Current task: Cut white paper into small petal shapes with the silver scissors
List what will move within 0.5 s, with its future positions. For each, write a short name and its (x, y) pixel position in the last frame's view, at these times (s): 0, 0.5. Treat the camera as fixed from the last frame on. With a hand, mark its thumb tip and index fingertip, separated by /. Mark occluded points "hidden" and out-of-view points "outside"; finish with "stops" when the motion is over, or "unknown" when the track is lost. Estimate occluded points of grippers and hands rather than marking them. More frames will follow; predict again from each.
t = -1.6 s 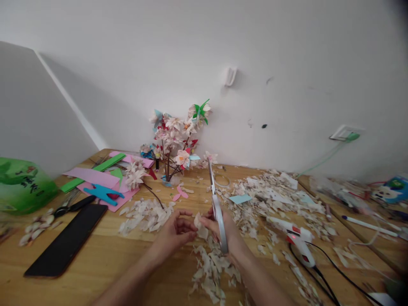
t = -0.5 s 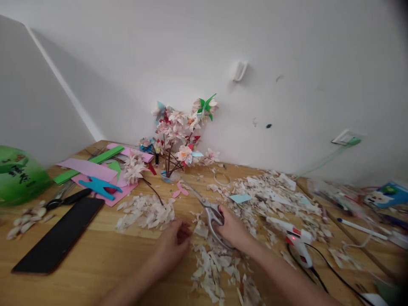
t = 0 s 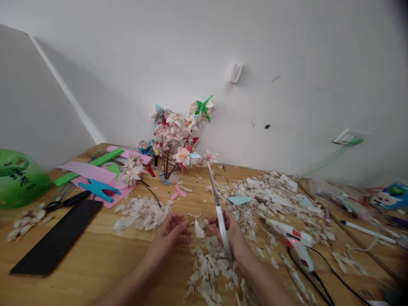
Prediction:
silver scissors: (218, 208) (226, 221)
left hand: (188, 221)/(185, 220) (198, 233)/(193, 222)
right hand: (206, 224)/(214, 218) (209, 237)/(213, 227)

